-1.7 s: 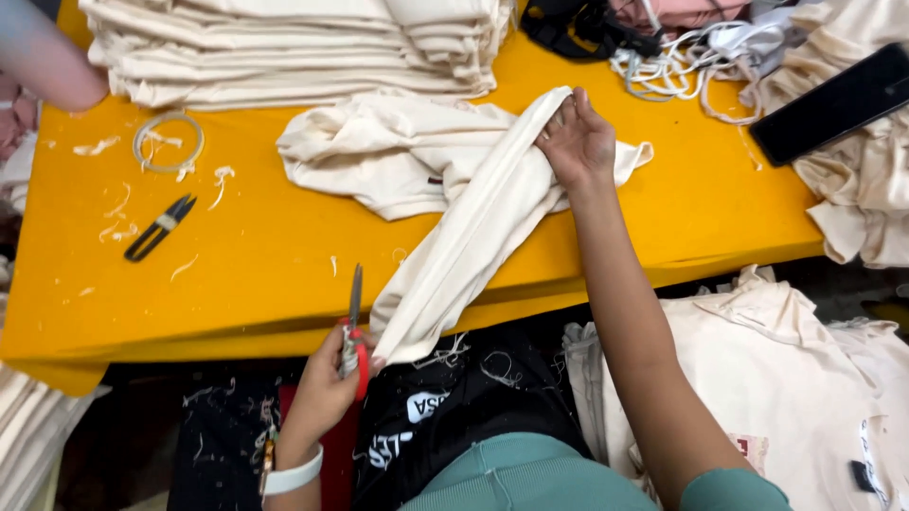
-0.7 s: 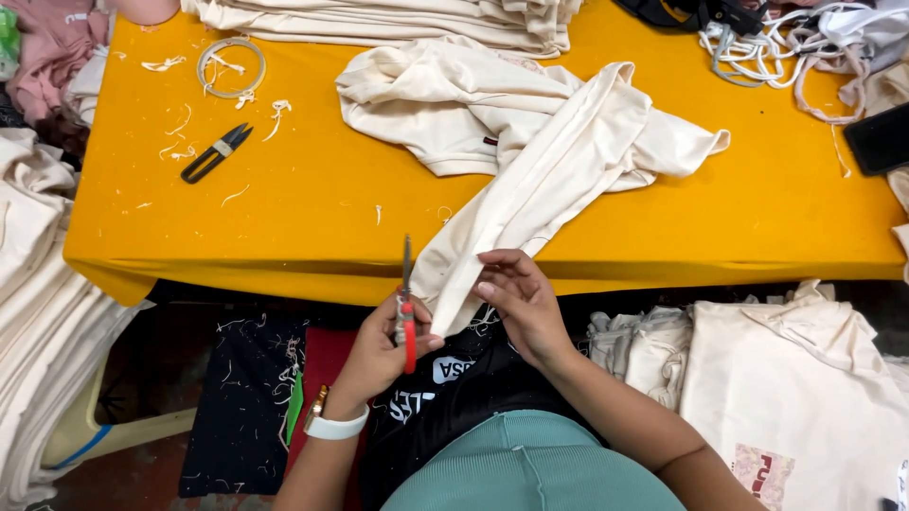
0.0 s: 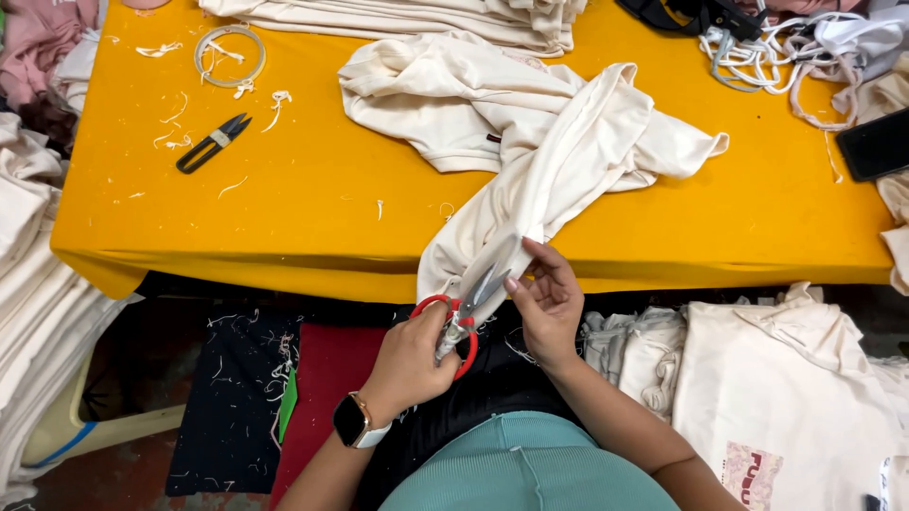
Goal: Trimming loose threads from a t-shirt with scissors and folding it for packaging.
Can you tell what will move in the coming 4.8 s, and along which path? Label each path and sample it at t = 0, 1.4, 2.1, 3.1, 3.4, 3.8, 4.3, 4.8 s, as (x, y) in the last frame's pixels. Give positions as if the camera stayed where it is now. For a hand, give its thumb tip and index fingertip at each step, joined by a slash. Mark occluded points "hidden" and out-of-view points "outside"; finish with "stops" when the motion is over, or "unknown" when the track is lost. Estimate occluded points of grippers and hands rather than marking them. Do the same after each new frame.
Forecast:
red-handled scissors: (464, 309) (500, 293) (508, 286) (512, 282) (501, 271) (486, 267) (495, 294) (511, 282)
left hand: (451, 353)/(453, 322) (479, 334)/(486, 300) (487, 328)/(495, 292) (493, 326)/(501, 298) (500, 312)/(497, 282) (503, 295)/(490, 270) (506, 329)/(495, 306) (496, 320)/(498, 295)
right hand: (507, 281)/(530, 239) (534, 268)/(566, 221) (539, 266)/(568, 223) (539, 268)/(572, 220) (531, 271)/(565, 219) (540, 264)/(548, 212) (562, 244)/(584, 197) (553, 257)/(595, 200)

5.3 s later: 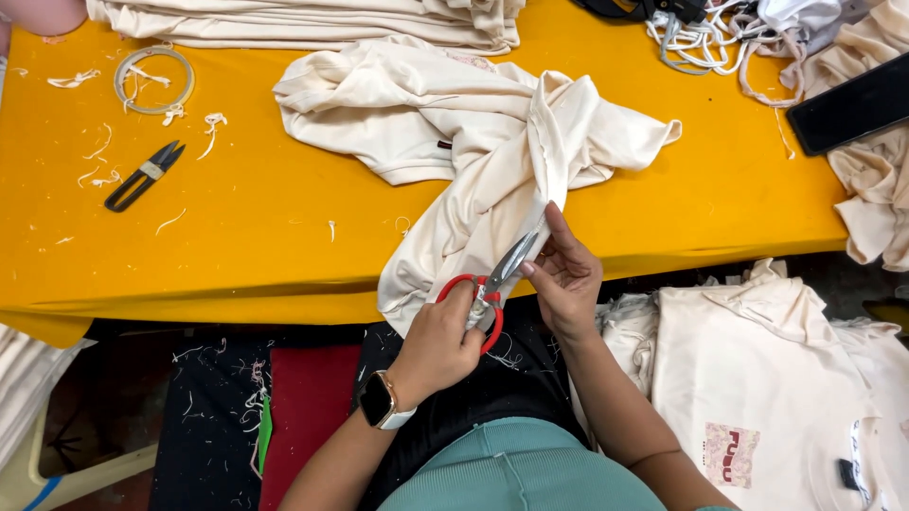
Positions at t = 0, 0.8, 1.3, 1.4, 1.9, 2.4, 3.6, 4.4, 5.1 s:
red-handled scissors: (489, 288) (491, 283) (500, 279) (499, 280) (497, 287) (501, 283) (510, 272) stops
left hand: (472, 330)/(477, 304) (473, 326)/(482, 296) (482, 325)/(485, 291) (482, 323)/(487, 290) (478, 328)/(484, 297) (482, 324)/(489, 300) (493, 319)/(496, 288) stops
right hand: (523, 266)/(557, 208) (531, 259)/(557, 215) (534, 260)/(565, 211) (534, 261)/(565, 210) (539, 255)/(569, 210) (546, 253)/(572, 210) (544, 251)/(575, 200) (544, 248)/(577, 196) (548, 246)/(583, 194)

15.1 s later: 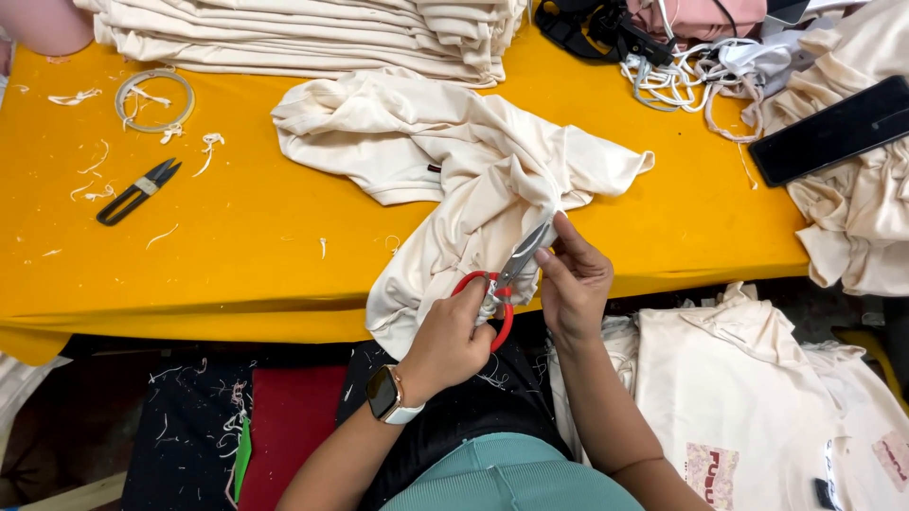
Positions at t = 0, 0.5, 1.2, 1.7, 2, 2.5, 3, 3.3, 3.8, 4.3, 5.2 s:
red-handled scissors: (501, 282) (508, 276) (414, 100) (351, 185) (231, 104) (198, 149) (172, 217) (156, 237) (300, 278) (337, 225) (447, 304)
cream t-shirt: (463, 176) (465, 178) (475, 201) (451, 182) (458, 188) (447, 160) (430, 168) (425, 176) (467, 158) (468, 151) (470, 160)
left hand: (483, 328)/(491, 302) (490, 325)/(498, 295) (424, 145)/(431, 113) (316, 204)/(334, 187) (252, 139)/(249, 118) (237, 143)/(234, 135) (213, 220)/(205, 195) (202, 251)/(186, 222) (338, 284)/(338, 259) (364, 252)/(353, 234) (436, 345)/(437, 301)
right hand: (538, 258)/(565, 216) (528, 267)/(563, 214) (580, 247)/(601, 212) (431, 359)/(439, 314) (586, 290)/(569, 271) (642, 120)/(671, 94) (619, 190)/(635, 169) (539, 219)/(555, 187) (624, 102)/(645, 68) (448, 252)/(440, 228) (489, 273)/(513, 224)

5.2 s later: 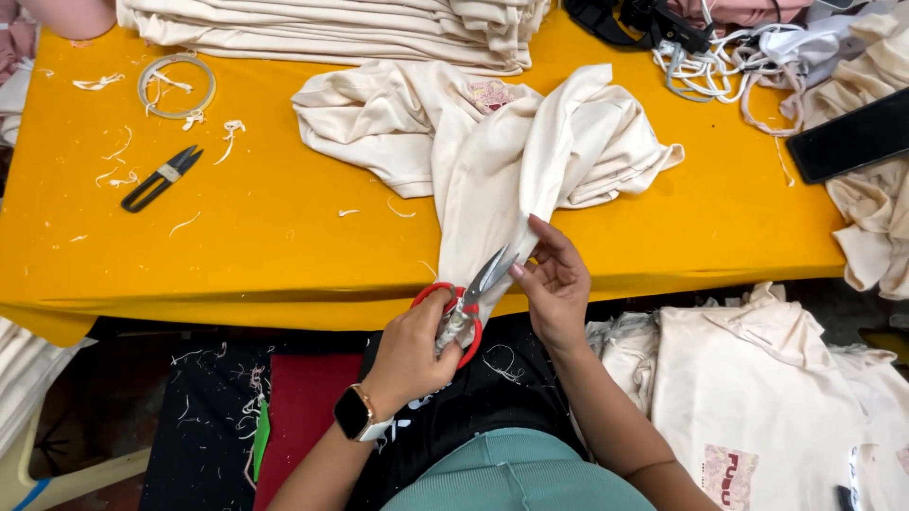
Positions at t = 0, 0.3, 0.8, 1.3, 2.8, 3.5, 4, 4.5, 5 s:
red-handled scissors: (466, 301) (479, 300) (489, 295) (491, 297) (461, 272) (458, 315) (471, 298) (496, 290) (497, 288)
left hand: (454, 341)/(456, 297) (468, 337)/(469, 295) (478, 331)/(485, 289) (479, 332)/(486, 294) (483, 294)/(467, 276) (474, 340)/(464, 320) (463, 336)/(463, 305) (481, 328)/(487, 294) (482, 325)/(492, 293)
right hand: (510, 270)/(536, 221) (526, 270)/(554, 224) (526, 269)/(556, 222) (535, 263)/(559, 224) (514, 286)/(524, 237) (546, 241)/(561, 198) (533, 264)/(564, 209) (538, 266)/(578, 209) (542, 259)/(577, 210)

